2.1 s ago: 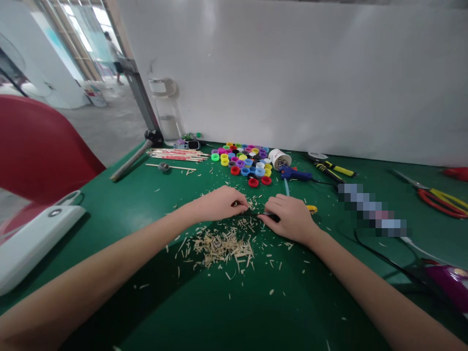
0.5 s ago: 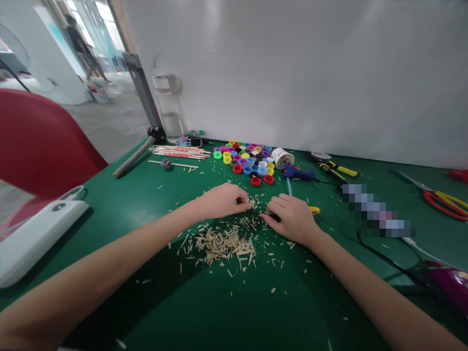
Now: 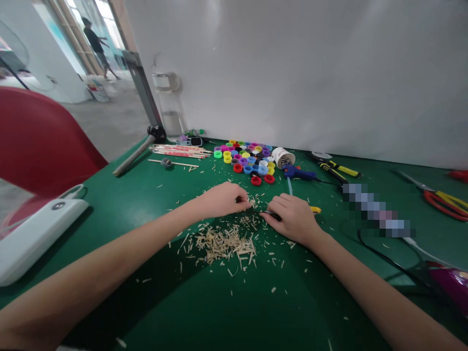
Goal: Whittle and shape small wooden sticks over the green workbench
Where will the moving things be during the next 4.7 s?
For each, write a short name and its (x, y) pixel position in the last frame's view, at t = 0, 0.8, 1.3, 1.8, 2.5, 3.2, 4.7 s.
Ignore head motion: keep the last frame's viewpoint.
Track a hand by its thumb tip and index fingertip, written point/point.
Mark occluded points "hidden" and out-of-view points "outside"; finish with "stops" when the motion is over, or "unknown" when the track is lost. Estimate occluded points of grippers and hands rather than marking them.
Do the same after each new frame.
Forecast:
left hand: (254, 205)/(236, 210) (253, 205)/(237, 210) (252, 205)/(244, 212) (251, 203)/(244, 210) (251, 204)/(245, 211) stops

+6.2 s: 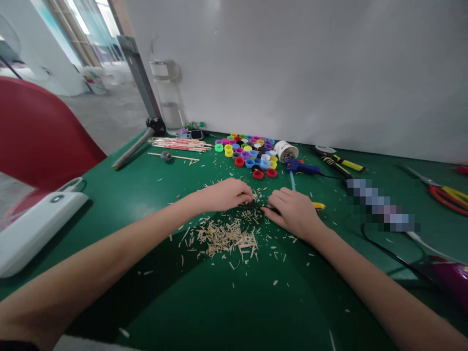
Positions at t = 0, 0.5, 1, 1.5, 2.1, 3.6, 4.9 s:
left hand: (252, 198)/(252, 205) (252, 197)/(254, 204) (253, 197)/(253, 205) (252, 197)/(253, 205) (254, 197)/(254, 206) (254, 198)/(252, 206) (246, 195)/(243, 193)

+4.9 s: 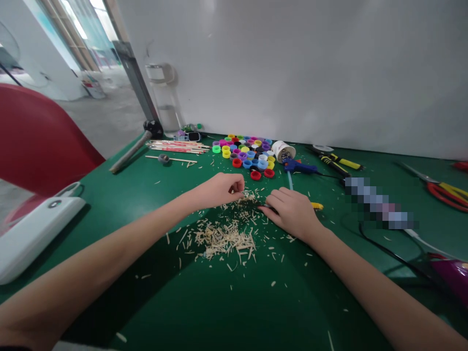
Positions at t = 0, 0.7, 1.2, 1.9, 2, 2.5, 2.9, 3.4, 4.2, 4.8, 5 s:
small wooden stick: (244, 195) (253, 185) (243, 193) (243, 194) (243, 195) (245, 180) (245, 195) stops
left hand: (243, 196)/(240, 194) (252, 186)/(252, 184) (243, 195)/(241, 193) (241, 197)/(241, 194) (242, 197)/(242, 195) (244, 178)/(242, 177) (245, 194)/(240, 193) (247, 198)/(240, 197) stops

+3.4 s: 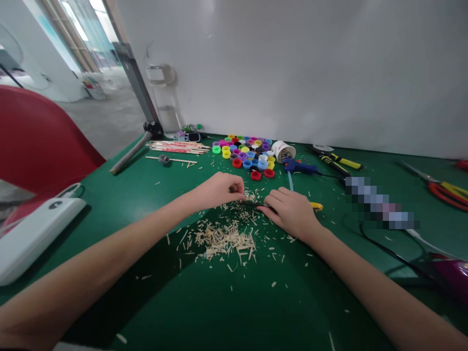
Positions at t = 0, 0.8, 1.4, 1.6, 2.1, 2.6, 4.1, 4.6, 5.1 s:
left hand: (247, 198)/(240, 197) (246, 197)/(243, 198) (246, 198)/(243, 198) (246, 198)/(242, 198) (247, 198)/(243, 198) (247, 197)/(243, 198) (245, 195)/(243, 197) (231, 193)/(236, 194) (231, 196)/(236, 197)

